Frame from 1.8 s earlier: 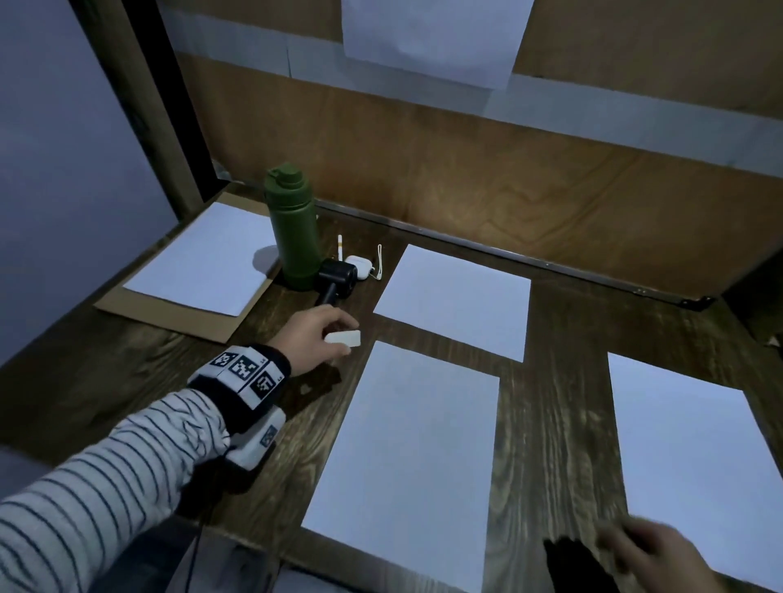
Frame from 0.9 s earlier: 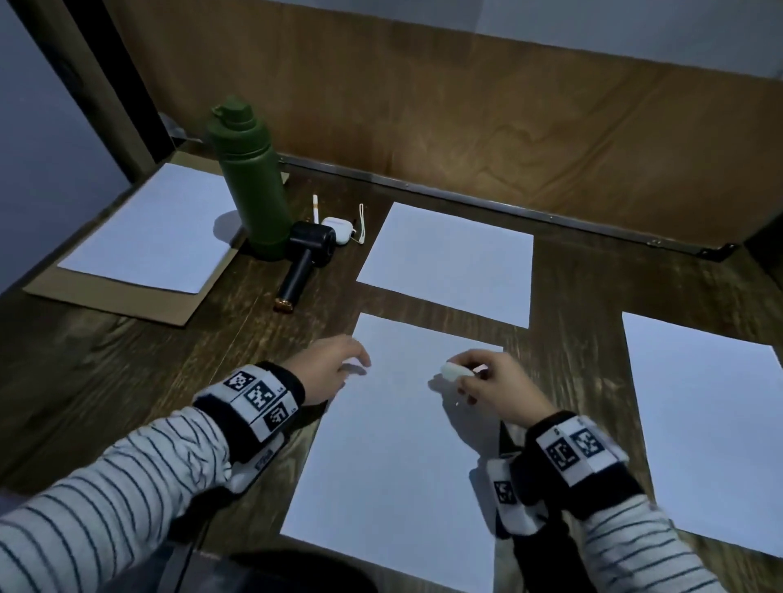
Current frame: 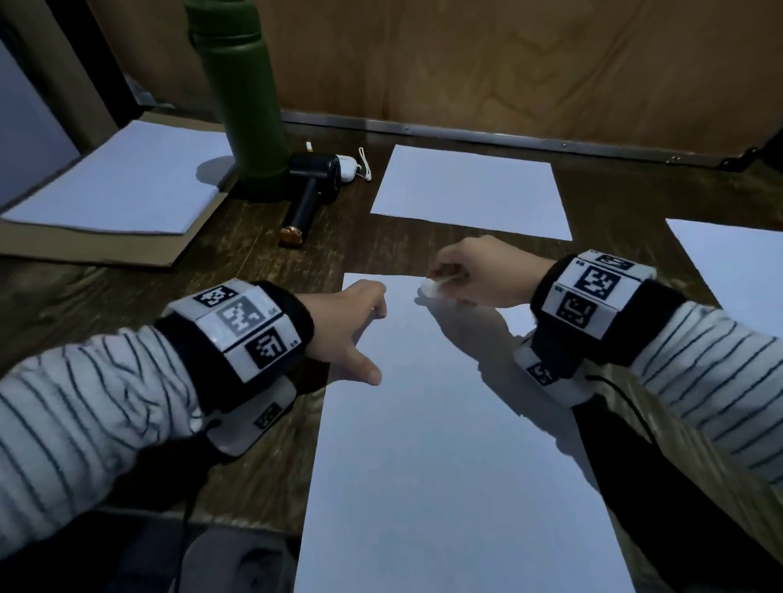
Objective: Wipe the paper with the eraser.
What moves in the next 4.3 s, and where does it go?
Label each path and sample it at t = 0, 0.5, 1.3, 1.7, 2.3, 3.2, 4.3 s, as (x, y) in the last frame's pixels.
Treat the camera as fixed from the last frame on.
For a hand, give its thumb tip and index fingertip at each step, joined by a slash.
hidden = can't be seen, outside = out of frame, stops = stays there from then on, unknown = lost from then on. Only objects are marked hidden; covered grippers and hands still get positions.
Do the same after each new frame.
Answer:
small white eraser: (429, 289) (410, 317) (409, 315) (411, 302) (405, 328) hidden hidden
left hand: (386, 379)/(386, 309) (399, 378)/(396, 291) (393, 384)/(403, 283) stops
right hand: (439, 284)/(432, 286) (402, 314)/(409, 318) (407, 309)/(407, 308) (407, 301)/(405, 300) (406, 319)/(414, 325) (417, 301)/(443, 300) (435, 308)/(448, 308)

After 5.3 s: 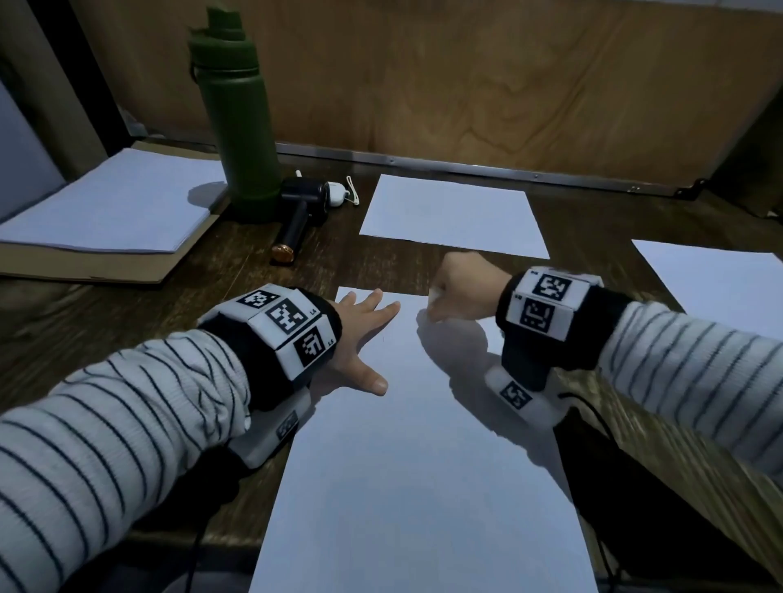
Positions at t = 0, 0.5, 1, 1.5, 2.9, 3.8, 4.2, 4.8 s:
left hand: (410, 406)/(400, 305) (389, 392)/(397, 300) (389, 395)/(397, 303) (388, 396)/(399, 296) (393, 399)/(388, 299) (396, 405)/(392, 295) (390, 399)/(396, 297) (391, 397)/(386, 299)
right hand: (429, 317)/(443, 320) (420, 322)/(441, 325) (437, 299)/(445, 294) (404, 304)/(416, 297) (409, 321)/(428, 325) (384, 313)/(401, 306) (379, 312)/(396, 307) (381, 337)/(408, 333)

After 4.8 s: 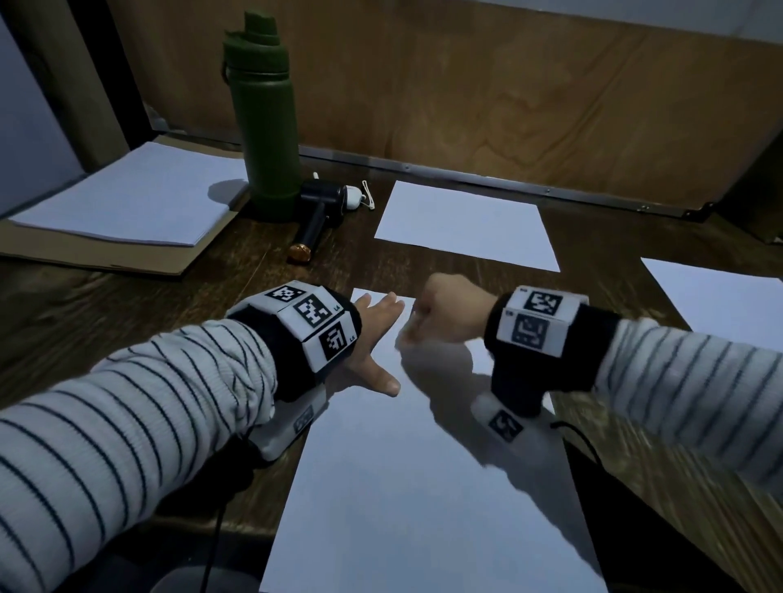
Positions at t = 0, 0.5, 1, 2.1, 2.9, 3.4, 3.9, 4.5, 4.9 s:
small white eraser: hidden hidden hidden (447, 349) (443, 349) (468, 357) (483, 362) (463, 349) (464, 335)
left hand: (402, 399)/(399, 302) (400, 396)/(399, 301) (410, 404)/(406, 308) (411, 392)/(401, 303) (413, 395)/(403, 305) (416, 394)/(400, 303) (417, 402)/(408, 307) (456, 382)/(444, 305) (455, 383)/(446, 305)
right hand: (395, 339)/(421, 338) (411, 315)/(426, 320) (393, 336)/(413, 341) (444, 350)/(468, 352) (441, 349)/(462, 355) (470, 357)/(484, 367) (483, 362)/(511, 369) (460, 344)/(466, 351) (454, 337)/(463, 340)

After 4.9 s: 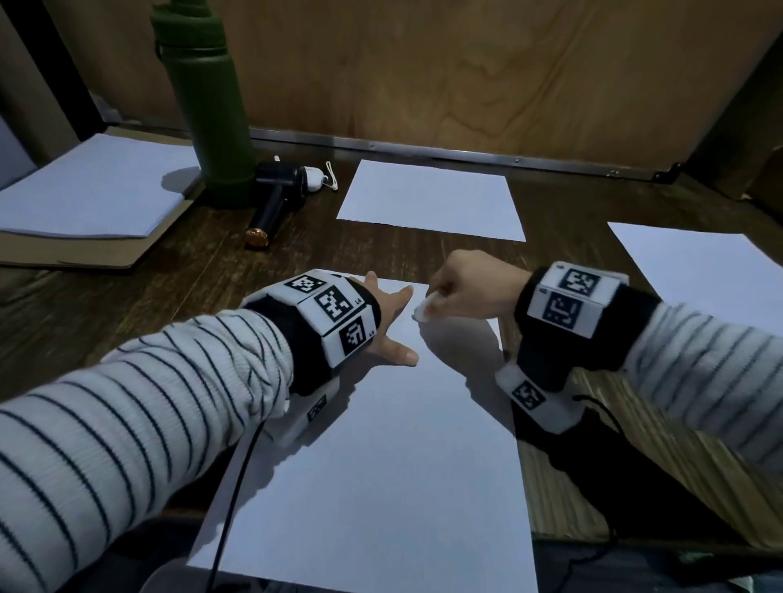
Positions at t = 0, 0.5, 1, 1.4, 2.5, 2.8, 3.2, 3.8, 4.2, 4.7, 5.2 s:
small white eraser: (423, 309) (426, 340) (415, 325) (407, 316) (434, 331) (445, 310) (452, 315) (440, 361) (425, 367) (432, 350) (467, 327)
left hand: (417, 357)/(409, 281) (417, 360)/(408, 282) (414, 362)/(385, 282) (414, 360)/(385, 285) (413, 359)/(386, 275) (416, 364)/(417, 295) (419, 388)/(419, 295) (417, 389)/(418, 295) (417, 392)/(419, 295) (417, 392)/(419, 294) (420, 393)/(431, 304)
right hand: (412, 311)/(424, 314) (416, 346)/(435, 349) (403, 331)/(414, 330) (396, 320)/(406, 321) (420, 335)/(436, 348) (431, 316)/(442, 317) (440, 318)/(452, 323) (427, 362)/(464, 377) (417, 364)/(447, 384) (417, 348)/(429, 352) (456, 323)/(472, 330)

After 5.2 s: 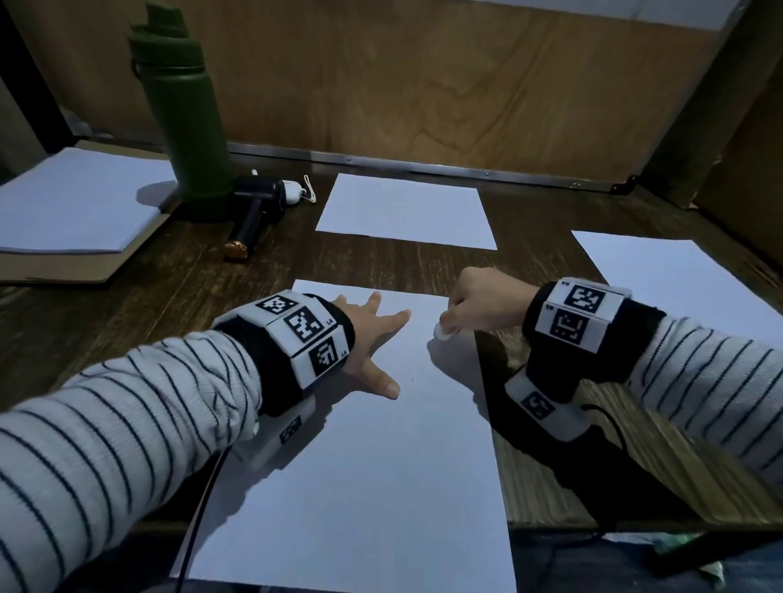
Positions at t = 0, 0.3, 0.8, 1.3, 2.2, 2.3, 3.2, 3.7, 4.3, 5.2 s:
small white eraser: (443, 331) (446, 350) (451, 354) (417, 351) (454, 397) (451, 373) (451, 345) (453, 363) (431, 383) (446, 344)
left hand: (400, 396)/(408, 311) (400, 397)/(407, 310) (397, 395)/(407, 309) (398, 394)/(408, 311) (423, 418)/(432, 330) (422, 417)/(435, 329) (424, 419)/(436, 327) (424, 419)/(436, 327) (426, 437)/(441, 323) (420, 431)/(435, 322)
right hand: (433, 329)/(449, 334) (441, 350)/(472, 360) (457, 351)/(480, 348) (412, 343)/(433, 353) (442, 399)/(449, 400) (442, 374)/(442, 369) (439, 350)/(442, 346) (445, 359)/(458, 375) (424, 381)/(423, 379) (435, 342)/(440, 347)

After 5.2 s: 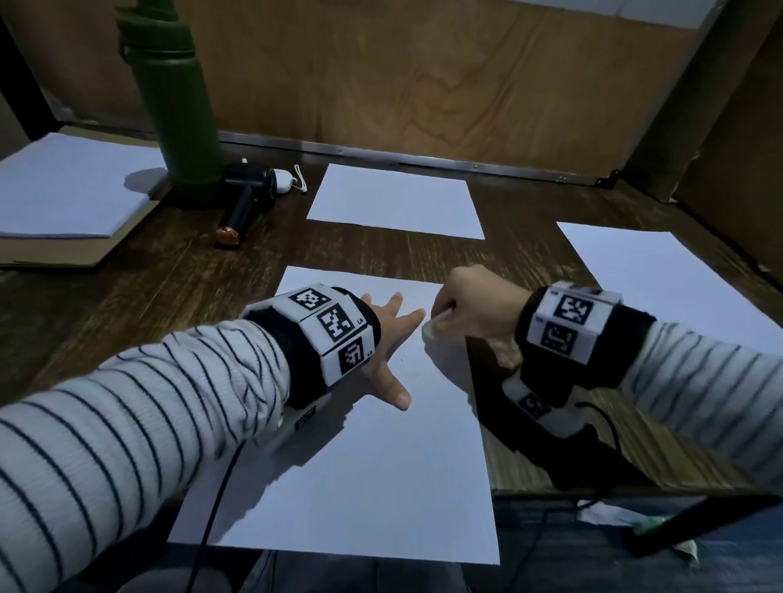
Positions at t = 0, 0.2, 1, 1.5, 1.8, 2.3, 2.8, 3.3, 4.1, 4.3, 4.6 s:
small white eraser: (434, 326) (433, 389) (415, 341) (394, 382) (404, 361) (388, 371) (406, 342) (383, 378) (431, 337) (428, 303) hidden
white paper sheet: (356, 385) (356, 385) (356, 385) (356, 385) (356, 385) (356, 385) (356, 385) (356, 385) (361, 348) (369, 347) (376, 341)
left hand: (409, 408)/(424, 307) (407, 407)/(421, 303) (371, 395)/(386, 297) (372, 395)/(387, 297) (372, 395)/(387, 298) (371, 394)/(388, 297) (371, 394)/(387, 296) (374, 406)/(388, 297) (325, 367)/(333, 283) (313, 377)/(327, 289) (323, 380)/(331, 285)
right hand: (424, 324)/(428, 330) (419, 395)/(428, 403) (408, 337)/(428, 346) (388, 377)/(433, 385) (394, 361)/(439, 363) (377, 367)/(423, 369) (398, 336)/(430, 336) (373, 374)/(413, 377) (426, 330)/(444, 334) (423, 301)/(435, 305) (338, 322)/(365, 318)

